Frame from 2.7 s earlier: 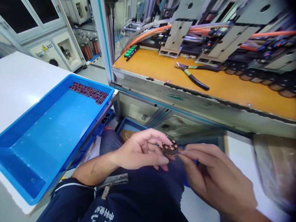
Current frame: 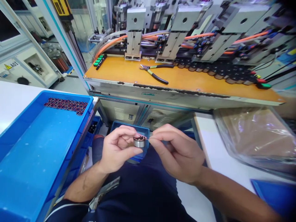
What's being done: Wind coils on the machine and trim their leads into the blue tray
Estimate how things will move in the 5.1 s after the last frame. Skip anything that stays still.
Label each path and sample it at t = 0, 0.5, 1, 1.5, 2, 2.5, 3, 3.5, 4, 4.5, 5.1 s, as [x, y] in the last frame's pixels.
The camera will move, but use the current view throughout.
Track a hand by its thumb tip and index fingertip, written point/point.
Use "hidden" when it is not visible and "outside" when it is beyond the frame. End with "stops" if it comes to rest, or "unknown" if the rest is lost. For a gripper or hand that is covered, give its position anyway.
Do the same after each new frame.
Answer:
copper-wound stator coil: [140, 141] [136, 140] [146, 135] [142, 139] [143, 140] [138, 139] [133, 140] [122, 132] [128, 128] [129, 131] [131, 132]
green and black cutting pliers: [152, 70] [152, 70] [152, 70] [152, 70] [152, 70] [152, 70] [152, 70] [152, 75] [165, 150] [148, 154] [150, 153]
left hand: [143, 153]/[135, 137] [138, 152]/[132, 140] [129, 133]/[128, 125] [145, 148]/[147, 135] [145, 150]/[146, 137] [138, 146]/[145, 138] [132, 149]/[137, 143] [123, 141]/[125, 135] [127, 136]/[131, 130] [129, 139]/[133, 133] [130, 140]/[134, 134]
right hand: [152, 140]/[152, 144] [139, 144]/[137, 143] [147, 136]/[148, 133] [146, 150]/[147, 142] [151, 143]/[153, 148] [163, 143]/[158, 143] [147, 110]/[151, 115] [151, 84]/[153, 77] [165, 164]/[159, 141] [154, 174]/[145, 144] [154, 172]/[146, 145]

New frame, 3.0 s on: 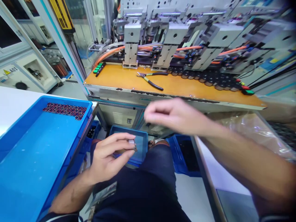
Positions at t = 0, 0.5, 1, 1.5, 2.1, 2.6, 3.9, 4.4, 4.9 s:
copper-wound stator coil: [131, 144] [121, 136] [126, 132] [128, 135] [129, 136] [130, 136] [132, 141] [131, 140] [106, 153]
green and black cutting pliers: [148, 78] [148, 81] [162, 153] [146, 157] [148, 156] [148, 157] [150, 157] [150, 156] [152, 138]
left hand: [131, 152]/[136, 147] [122, 145]/[124, 139] [126, 140]/[129, 134] [128, 143]/[132, 137] [129, 144]/[133, 138] [130, 144]/[133, 138] [129, 150]/[121, 144] [128, 149]/[124, 143] [105, 160]/[104, 148]
right hand: [144, 115]/[148, 120] [147, 90]/[149, 83] [162, 167]/[156, 145] [153, 177]/[143, 147] [152, 174]/[144, 148] [150, 174]/[139, 150] [158, 177]/[148, 149] [154, 173]/[143, 149] [154, 143]/[145, 127]

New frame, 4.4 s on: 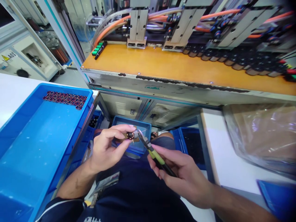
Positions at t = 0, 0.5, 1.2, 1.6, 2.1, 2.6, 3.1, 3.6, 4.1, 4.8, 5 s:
copper-wound stator coil: [132, 135] [104, 148] [70, 115] [71, 112] hidden hidden hidden hidden hidden hidden hidden
green and black cutting pliers: [153, 153] [155, 133] [131, 63] [128, 60] outside stops
left hand: [129, 144]/[123, 139] [103, 156]/[102, 142] [76, 115]/[72, 113] [77, 112]/[73, 107] unknown
right hand: [156, 170]/[145, 145] [159, 138]/[149, 121] [136, 68]/[138, 64] [131, 64]/[133, 59] [152, 84]/[152, 72] outside outside outside outside outside outside

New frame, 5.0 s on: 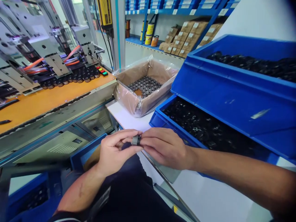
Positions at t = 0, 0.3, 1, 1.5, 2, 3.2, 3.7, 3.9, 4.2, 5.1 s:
steel stator core: [135, 140] [135, 141] [134, 143] [133, 141] [138, 140] [114, 135] [109, 137] [107, 138] [114, 138] [136, 141]
black plastic end cap: hidden hidden hidden hidden hidden hidden hidden hidden [165, 110] [140, 142]
left hand: [142, 151]/[139, 133] [144, 152]/[139, 133] [144, 155]/[139, 135] [141, 153]/[137, 135] [143, 148]/[138, 132] [123, 144]/[118, 129] [117, 146]/[113, 131] [116, 146]/[111, 132] [122, 147]/[116, 132] [145, 152]/[139, 134]

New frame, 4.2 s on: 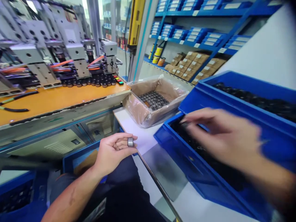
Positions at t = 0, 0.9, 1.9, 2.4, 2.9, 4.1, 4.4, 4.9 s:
steel stator core: [130, 142] [151, 149] [157, 150] [156, 147] [158, 148] hidden hidden hidden
black plastic end cap: [184, 124] [156, 150] [158, 147] [157, 143] [159, 145] hidden hidden hidden
left hand: [137, 152]/[133, 137] [159, 161]/[155, 143] [159, 156]/[158, 141] [152, 147]/[153, 138] [153, 150]/[161, 144] [147, 99]/[144, 96] [146, 101]/[142, 100] [154, 99]/[152, 98]
right hand: [187, 124]/[187, 120] [160, 153]/[156, 147] [163, 154]/[161, 149] [161, 147]/[160, 143] [165, 148]/[159, 145] [181, 136]/[178, 138] [190, 137]/[181, 140] [181, 135]/[174, 137]

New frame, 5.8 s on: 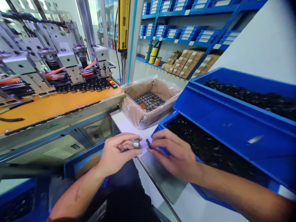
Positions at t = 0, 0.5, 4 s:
steel stator core: [136, 143] [148, 150] [129, 142]
black plastic end cap: [148, 143] [152, 151] [126, 142]
left hand: [142, 153]/[140, 138] [154, 161]/[153, 143] [134, 148]/[132, 137]
right hand: [152, 144]/[150, 146] [155, 153]/[153, 153] unknown

